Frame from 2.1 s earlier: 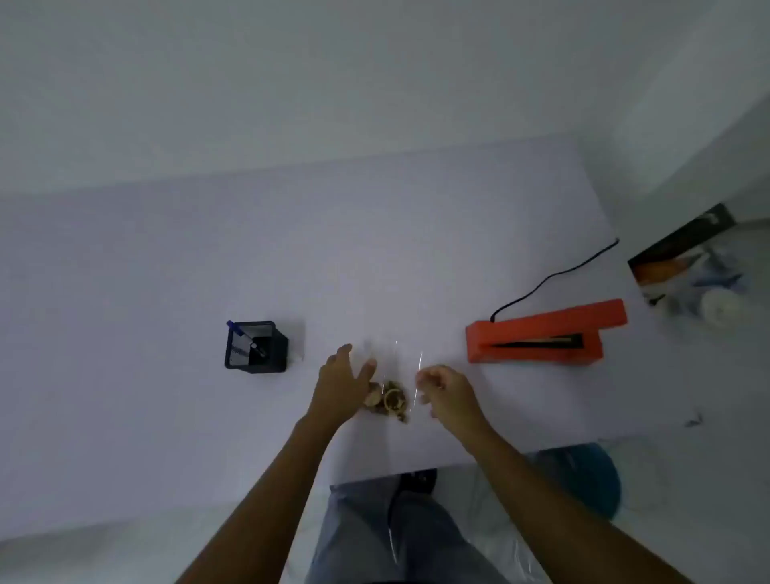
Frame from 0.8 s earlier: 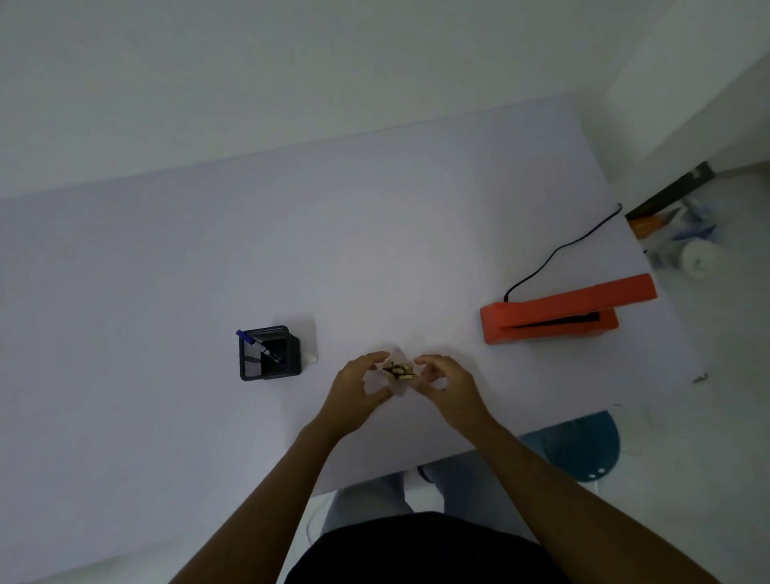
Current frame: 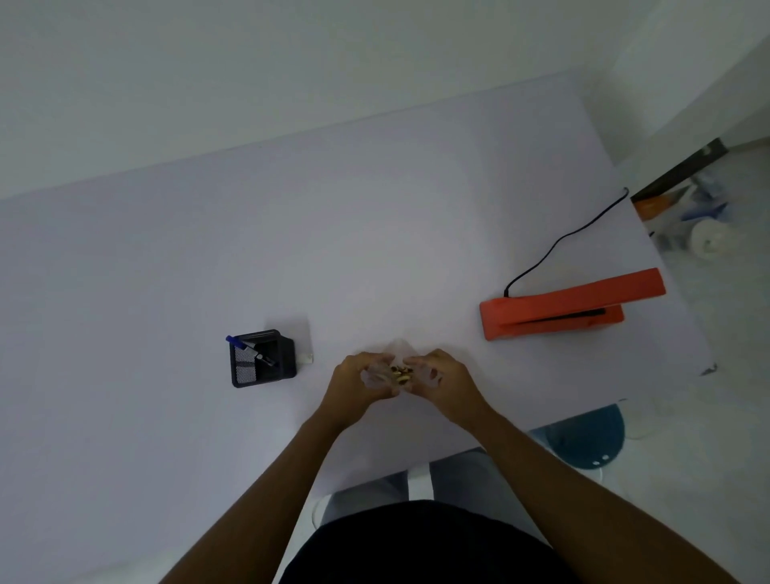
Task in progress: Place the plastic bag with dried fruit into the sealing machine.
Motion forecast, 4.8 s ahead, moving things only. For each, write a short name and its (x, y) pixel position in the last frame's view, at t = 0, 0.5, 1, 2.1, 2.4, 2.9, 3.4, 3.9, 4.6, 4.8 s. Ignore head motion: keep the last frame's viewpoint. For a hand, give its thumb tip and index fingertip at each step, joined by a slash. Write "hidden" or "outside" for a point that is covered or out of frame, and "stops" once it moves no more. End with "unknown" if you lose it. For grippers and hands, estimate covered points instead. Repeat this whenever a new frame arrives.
clear plastic bag of dried fruit: (402, 374) (403, 376) (407, 387) (407, 380) (406, 384) (404, 384) (406, 383) (416, 376) (416, 365) (414, 365)
left hand: (397, 387)/(392, 361) (400, 380)/(399, 370) (402, 385)/(398, 378) (387, 368)/(390, 366) (382, 367)/(388, 364) (383, 376)/(381, 372) (384, 368)/(378, 360) (448, 413)/(413, 383) (470, 436)/(435, 368) (472, 440)/(437, 367)
right hand: (403, 387)/(404, 360) (405, 389)/(412, 376) (414, 385)/(414, 375) (428, 369)/(428, 367) (432, 372)/(429, 374) (429, 376)/(427, 383) (426, 380)/(427, 388) (451, 357)/(446, 373) (451, 335)/(438, 348) (438, 342)/(425, 355)

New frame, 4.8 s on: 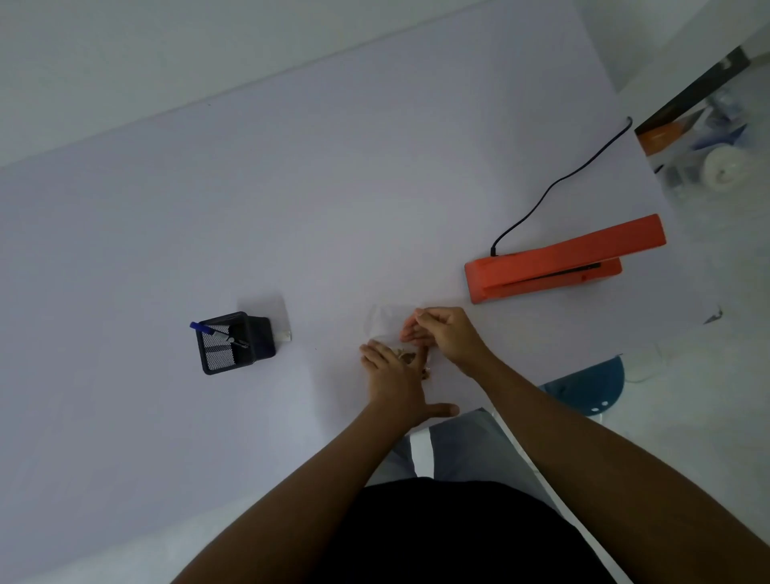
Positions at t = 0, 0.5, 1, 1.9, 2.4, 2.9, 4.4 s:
clear plastic bag of dried fruit: (396, 336) (396, 335) (401, 345) (393, 338) (402, 349) (401, 340) (498, 350)
left hand: (458, 409)/(420, 336) (457, 407)/(422, 338) (458, 408)/(422, 338) (455, 408)/(421, 337) (453, 411)/(421, 339) (454, 412)/(423, 341) (490, 328)/(497, 338)
right hand: (419, 311)/(407, 325) (415, 275)/(401, 286) (380, 306)/(374, 321) (414, 292)/(400, 306) (388, 315)/(381, 333) (412, 275)/(398, 278) (525, 331)/(520, 329)

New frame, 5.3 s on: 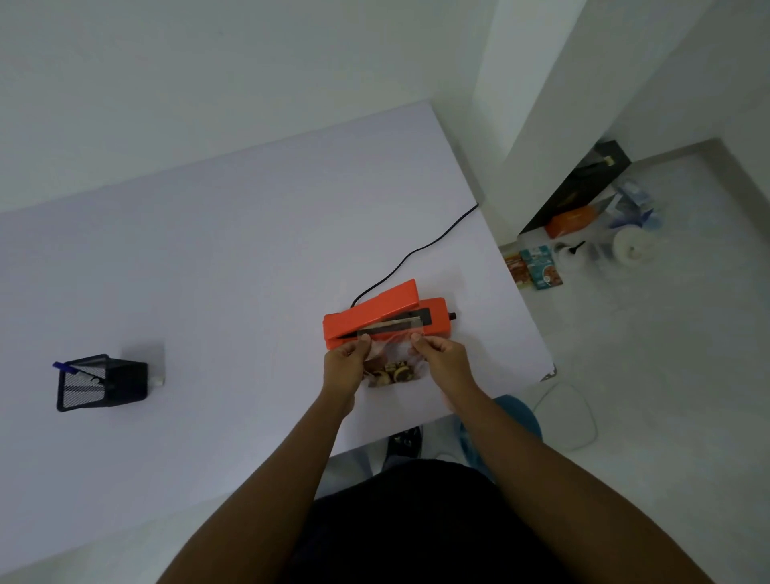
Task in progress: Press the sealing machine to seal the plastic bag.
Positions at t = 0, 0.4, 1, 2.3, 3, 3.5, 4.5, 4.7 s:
right hand: (414, 339)/(410, 346) (409, 336)/(408, 342) (409, 335)/(407, 346) (410, 332)/(409, 342) (437, 327)/(431, 351) (406, 287)/(418, 282) (439, 303)/(442, 307) (440, 306)/(443, 312)

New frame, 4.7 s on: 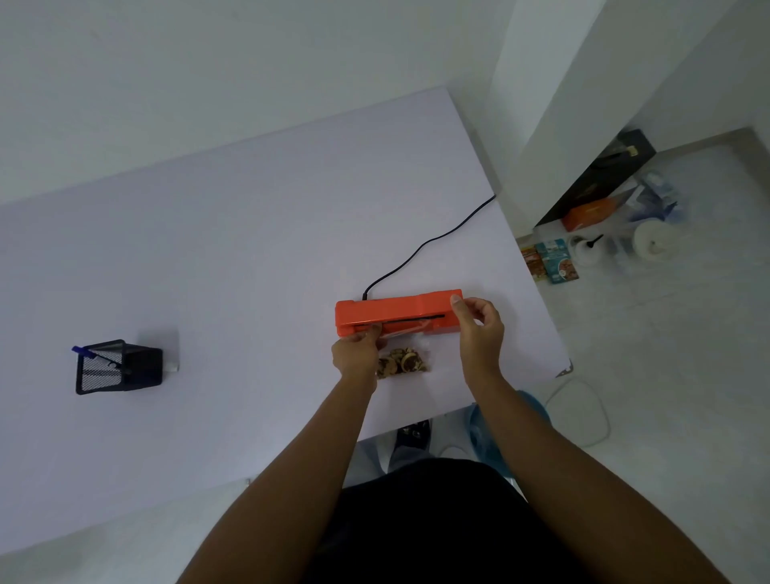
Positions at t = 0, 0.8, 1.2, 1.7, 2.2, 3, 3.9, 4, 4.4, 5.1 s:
clear plastic bag of dried fruit: (402, 353) (401, 354) (402, 354) (401, 354) (401, 355) (403, 353) (399, 347) (402, 345) (405, 335) (239, 362)
left hand: (378, 325)/(377, 333) (377, 327)/(378, 336) (378, 327)/(378, 336) (375, 328)/(376, 337) (376, 328)/(375, 336) (379, 322)/(374, 331) (374, 317)/(378, 322) (384, 308)/(387, 318) (377, 317)/(386, 313) (230, 364)/(223, 356)
right hand: (455, 298)/(458, 304) (454, 306)/(462, 313) (454, 306)/(460, 316) (452, 307)/(459, 319) (451, 307)/(456, 323) (440, 287)/(447, 287) (444, 328)/(448, 300) (444, 328)/(448, 299) (437, 352)/(437, 332) (277, 358)/(278, 362)

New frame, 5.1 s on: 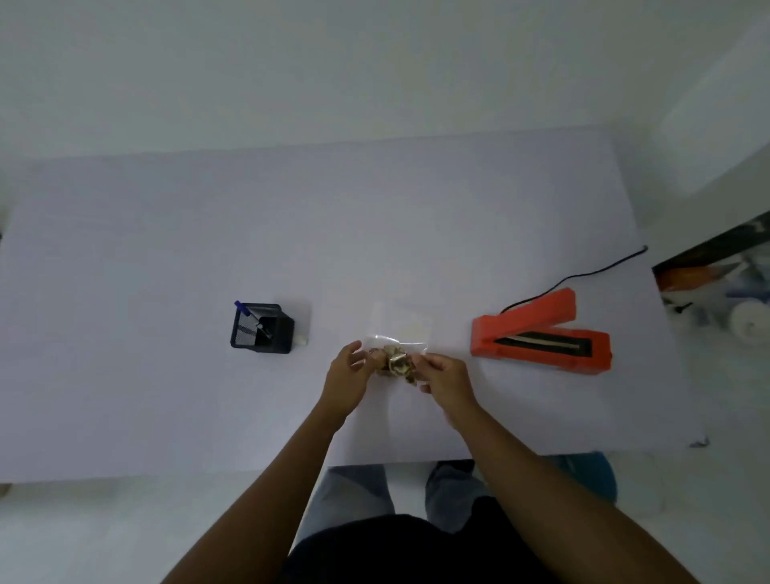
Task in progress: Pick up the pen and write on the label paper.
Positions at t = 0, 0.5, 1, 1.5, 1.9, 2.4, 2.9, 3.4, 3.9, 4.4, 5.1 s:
clear plastic bag of dried fruit: (398, 355) (371, 329) (365, 325) stops
blue pen: (251, 318) (251, 318) (251, 319) (258, 305) (342, 281) (300, 287) (318, 291) (385, 279) (322, 312) (323, 315) (328, 319)
black mesh pen holder: (262, 329) (262, 329) (262, 329) (258, 322) (239, 288) stops
small blue pen cap: hidden hidden hidden hidden hidden (248, 301) (243, 317) (238, 329) (234, 339) stops
left hand: (377, 352)/(360, 342) (352, 327)/(342, 315) (222, 313)/(222, 316) (228, 325)/(226, 344) (206, 293)/(205, 312) (254, 308)/(258, 292) (266, 309)/(259, 336) (217, 325)/(220, 351) (232, 338)/(232, 344) (233, 341)/(234, 344) (291, 336)/(293, 331)
right hand: (414, 357)/(410, 360) (400, 322)/(394, 325) (255, 321)/(250, 322) (266, 312)/(249, 303) (315, 259)/(322, 269) (276, 272)/(264, 290) (298, 286)/(291, 297) (372, 272)/(366, 281) (311, 294)/(305, 318) (312, 294)/(304, 321) (307, 297)/(301, 313)

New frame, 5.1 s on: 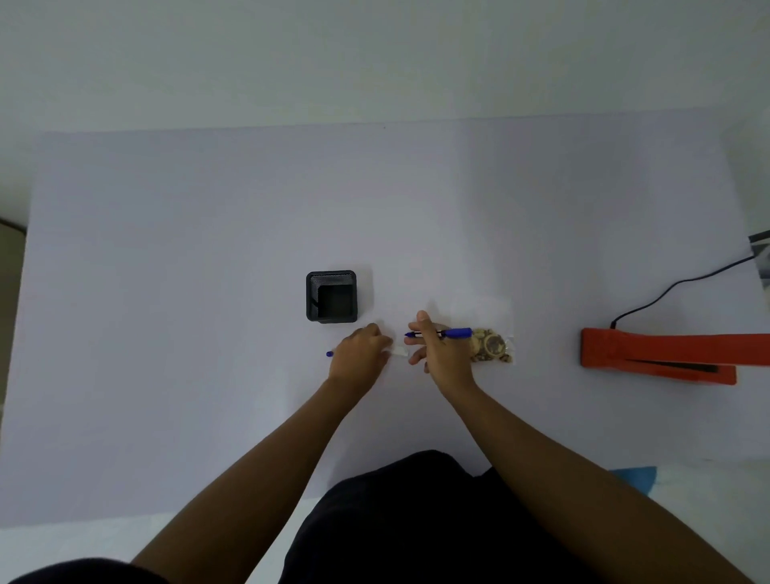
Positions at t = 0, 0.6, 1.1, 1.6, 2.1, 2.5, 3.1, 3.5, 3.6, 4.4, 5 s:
blue pen: (439, 334) (415, 344) (418, 354) (418, 351) (416, 354) (416, 353) (417, 350) (424, 352) stops
left hand: (391, 350)/(390, 343) (388, 361)/(388, 362) (385, 361)/(387, 354) (384, 367)/(387, 354) stops
right hand: (422, 313)/(409, 327) (394, 331)/(393, 354) (396, 342)/(392, 359) (396, 341)/(394, 359) (401, 342)/(395, 355) (402, 341)/(397, 355) (405, 340)/(402, 355) (410, 342)/(410, 360) stops

